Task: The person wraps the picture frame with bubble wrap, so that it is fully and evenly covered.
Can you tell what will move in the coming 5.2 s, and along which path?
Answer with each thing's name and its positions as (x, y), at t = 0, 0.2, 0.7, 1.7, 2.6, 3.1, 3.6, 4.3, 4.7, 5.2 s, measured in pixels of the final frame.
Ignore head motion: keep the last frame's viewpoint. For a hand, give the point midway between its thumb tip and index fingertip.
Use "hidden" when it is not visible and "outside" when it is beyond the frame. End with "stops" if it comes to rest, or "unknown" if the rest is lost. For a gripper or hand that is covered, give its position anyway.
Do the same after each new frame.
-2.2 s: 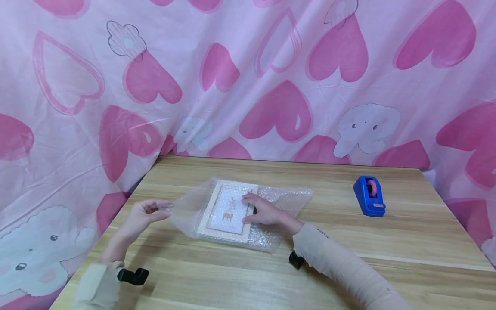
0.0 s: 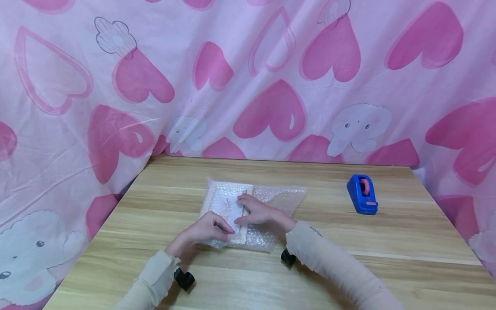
left hand: (231, 239) (232, 239) (213, 207) (215, 209) (221, 210) stops
right hand: (236, 214) (236, 217) (236, 217) (236, 216) (237, 215) (243, 201) (291, 177) (303, 185) (296, 173) (258, 170)

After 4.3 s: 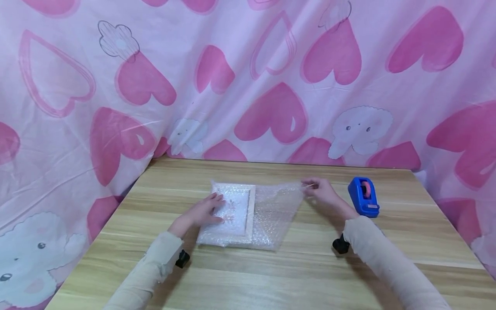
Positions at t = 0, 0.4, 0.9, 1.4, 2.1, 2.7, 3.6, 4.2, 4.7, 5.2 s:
clear bubble wrap sheet: (246, 215) (244, 214) (238, 214) (236, 215) (236, 215) (236, 215) (238, 215) (234, 213) stops
right hand: (304, 187) (297, 175) (259, 172) (235, 195) (232, 201) (233, 202) (265, 208) (251, 205) (248, 208) (248, 200)

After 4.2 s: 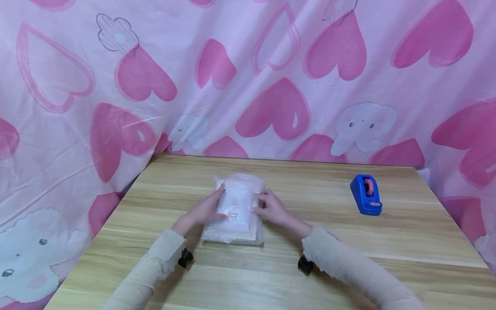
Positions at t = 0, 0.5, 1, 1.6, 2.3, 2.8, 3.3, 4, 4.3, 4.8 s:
left hand: (225, 201) (228, 204) (229, 208) (232, 210) (232, 210) (232, 211) (234, 219) (236, 217) unknown
right hand: (252, 203) (249, 206) (250, 198) (246, 203) (252, 222) (247, 225) (248, 224) (248, 216) stops

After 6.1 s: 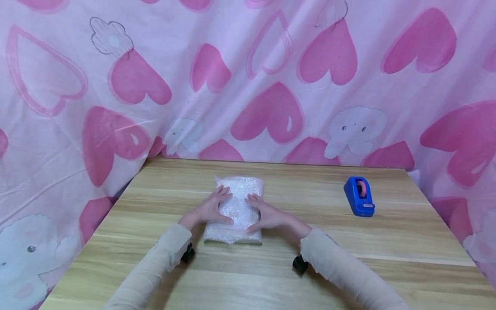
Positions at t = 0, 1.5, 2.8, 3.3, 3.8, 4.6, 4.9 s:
strip of clear tape: hidden hidden (367, 200) (369, 202) (369, 206) (369, 213) (369, 213)
right hand: (246, 216) (373, 199) stops

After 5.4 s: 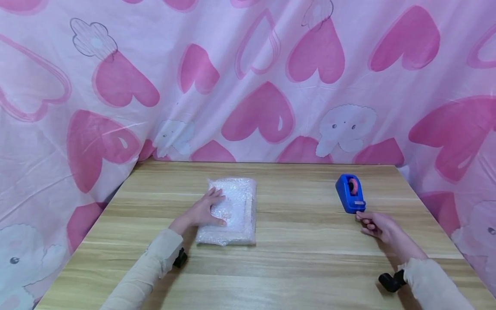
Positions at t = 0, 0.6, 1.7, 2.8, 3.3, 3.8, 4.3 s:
strip of clear tape: (359, 210) (353, 220) (274, 208) (237, 207) (233, 208) stops
right hand: (360, 218) (355, 225) (275, 209) (238, 208) (236, 209) (234, 206) (229, 205)

